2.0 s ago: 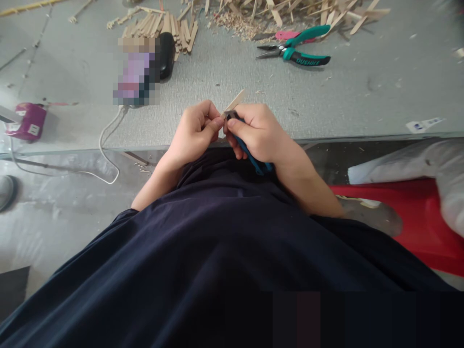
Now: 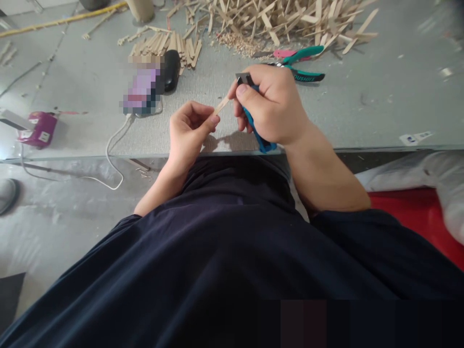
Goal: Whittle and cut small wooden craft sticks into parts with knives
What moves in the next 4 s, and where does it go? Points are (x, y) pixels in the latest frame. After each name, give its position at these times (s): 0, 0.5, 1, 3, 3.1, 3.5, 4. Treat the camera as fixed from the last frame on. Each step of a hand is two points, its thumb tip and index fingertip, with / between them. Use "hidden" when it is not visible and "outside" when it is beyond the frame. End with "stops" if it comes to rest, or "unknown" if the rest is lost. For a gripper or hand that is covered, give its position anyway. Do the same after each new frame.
blue utility knife: (254, 118) (271, 88) (271, 102) (273, 106) stops
slotted wooden craft stick: (220, 106) (212, 100) (213, 101) (203, 100) (203, 98) (208, 101) (213, 105)
plain wooden craft stick: hidden hidden hidden hidden (200, 26) (230, 110) (233, 115)
left hand: (220, 115)/(210, 115) (209, 108)/(214, 118) (212, 111)/(216, 120) (209, 107)/(209, 115) (208, 106)/(209, 116) (212, 110)/(211, 120) (212, 118)/(217, 126)
right hand: (231, 89)/(232, 104) (250, 84)/(243, 87) (238, 113)/(238, 102) unknown

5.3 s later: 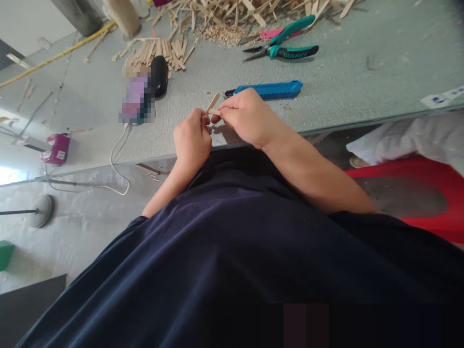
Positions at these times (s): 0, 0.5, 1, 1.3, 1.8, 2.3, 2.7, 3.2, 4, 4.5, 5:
slotted wooden craft stick: (209, 107) (207, 108) (211, 107) (224, 131) (228, 134) (211, 119) (217, 118) (221, 122) (224, 118) (220, 115) (219, 113)
plain wooden craft stick: hidden (216, 114) (214, 111) (225, 135) (240, 133) (250, 117) (225, 121) (221, 133) (229, 116) (223, 118) (227, 116)
left hand: (202, 120)/(209, 126) (202, 121)/(210, 123) (208, 108)/(209, 123) (218, 131)/(215, 135) (229, 132)/(224, 149) (202, 121)/(209, 140) (213, 123)/(218, 136) (222, 125)/(219, 142) (222, 120)/(221, 135) (217, 122)/(218, 135) (214, 118)/(215, 131)

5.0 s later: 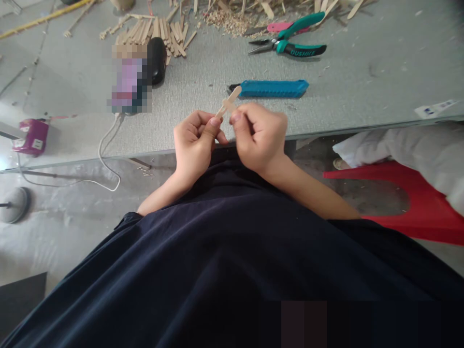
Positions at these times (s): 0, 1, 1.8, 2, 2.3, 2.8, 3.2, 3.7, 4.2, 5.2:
slotted wooden craft stick: (225, 107) (228, 110) (229, 109) (225, 105) (228, 113) (212, 106) (221, 107) (223, 114) (220, 113) (216, 106)
plain wooden craft stick: (233, 111) (230, 115) (227, 111) (223, 108) (230, 113) (258, 94) (222, 123) (222, 125) (225, 123) (227, 114)
left hand: (221, 113)/(218, 127) (219, 118)/(220, 126) (225, 117)/(221, 130) (221, 112)/(218, 128) (221, 117)/(222, 134) (207, 112)/(208, 131) (218, 118)/(216, 131) (221, 122)/(219, 137) (218, 123)/(216, 137) (214, 113)/(212, 122)
right hand: (234, 112)/(230, 131) (221, 108)/(226, 132) (230, 122)/(219, 121) (224, 125)/(223, 110) (225, 117)/(215, 113) (259, 96)/(242, 107) (223, 128)/(222, 136) (223, 131)/(219, 131) (221, 126)/(222, 130) (224, 106)/(229, 131)

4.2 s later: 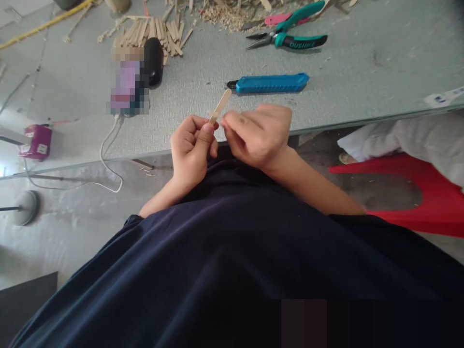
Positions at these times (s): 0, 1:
plain wooden craft stick: (223, 122) (225, 112)
left hand: (215, 122)/(215, 136) (212, 112)/(210, 121)
right hand: (219, 125)/(221, 129) (221, 104)/(228, 130)

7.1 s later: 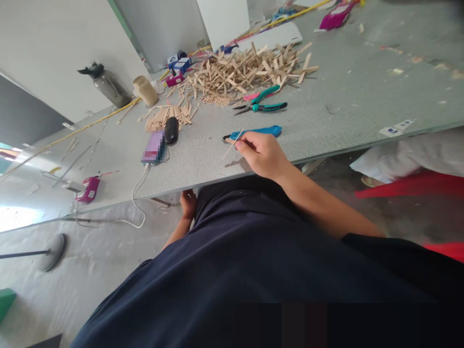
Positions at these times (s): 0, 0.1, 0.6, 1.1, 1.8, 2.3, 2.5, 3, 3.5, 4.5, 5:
blue utility knife: (254, 133) (254, 133) (254, 133) (254, 133) (254, 133) (254, 133) (254, 133) (254, 133) (254, 133) (255, 133) (266, 127)
slotted wooden craft stick: (233, 143) (231, 145) (230, 150) (224, 145) (201, 159) stops
plain wooden craft stick: (235, 143) (233, 143) (231, 150) (236, 146) (241, 143) (242, 139) (239, 152) (240, 144) (223, 162) (231, 167) (233, 167)
right hand: (232, 143)/(243, 153) (231, 145)/(237, 154) (230, 155)/(225, 154) (230, 155)/(239, 155) (237, 146)/(239, 150) (240, 145)/(240, 149) (236, 154)/(236, 156) (238, 148)/(243, 153) (227, 161)/(226, 161) (260, 135)/(261, 129) (265, 131)/(252, 126)

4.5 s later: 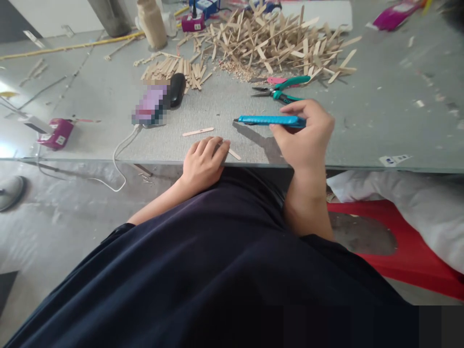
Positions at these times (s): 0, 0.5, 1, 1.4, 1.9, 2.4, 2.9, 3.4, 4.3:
blue utility knife: (270, 121) (288, 117) (276, 115) (290, 126) (282, 142) (274, 140) (275, 140) (275, 147) (276, 149)
left hand: (219, 159)/(227, 143) (220, 163)/(227, 145) (223, 163)/(225, 144) (222, 160)/(230, 149) (218, 159)/(226, 150) (219, 161)/(223, 153) (219, 161)/(223, 151) (221, 163)/(226, 147) (221, 163)/(226, 148)
right hand: (274, 125)/(279, 118) (284, 121)/(274, 110) (255, 110)/(261, 116) (313, 105)/(271, 130) (310, 129)/(256, 141) (287, 131)/(245, 143) (289, 129)/(245, 145) (252, 123)/(243, 147) (255, 126)/(245, 149)

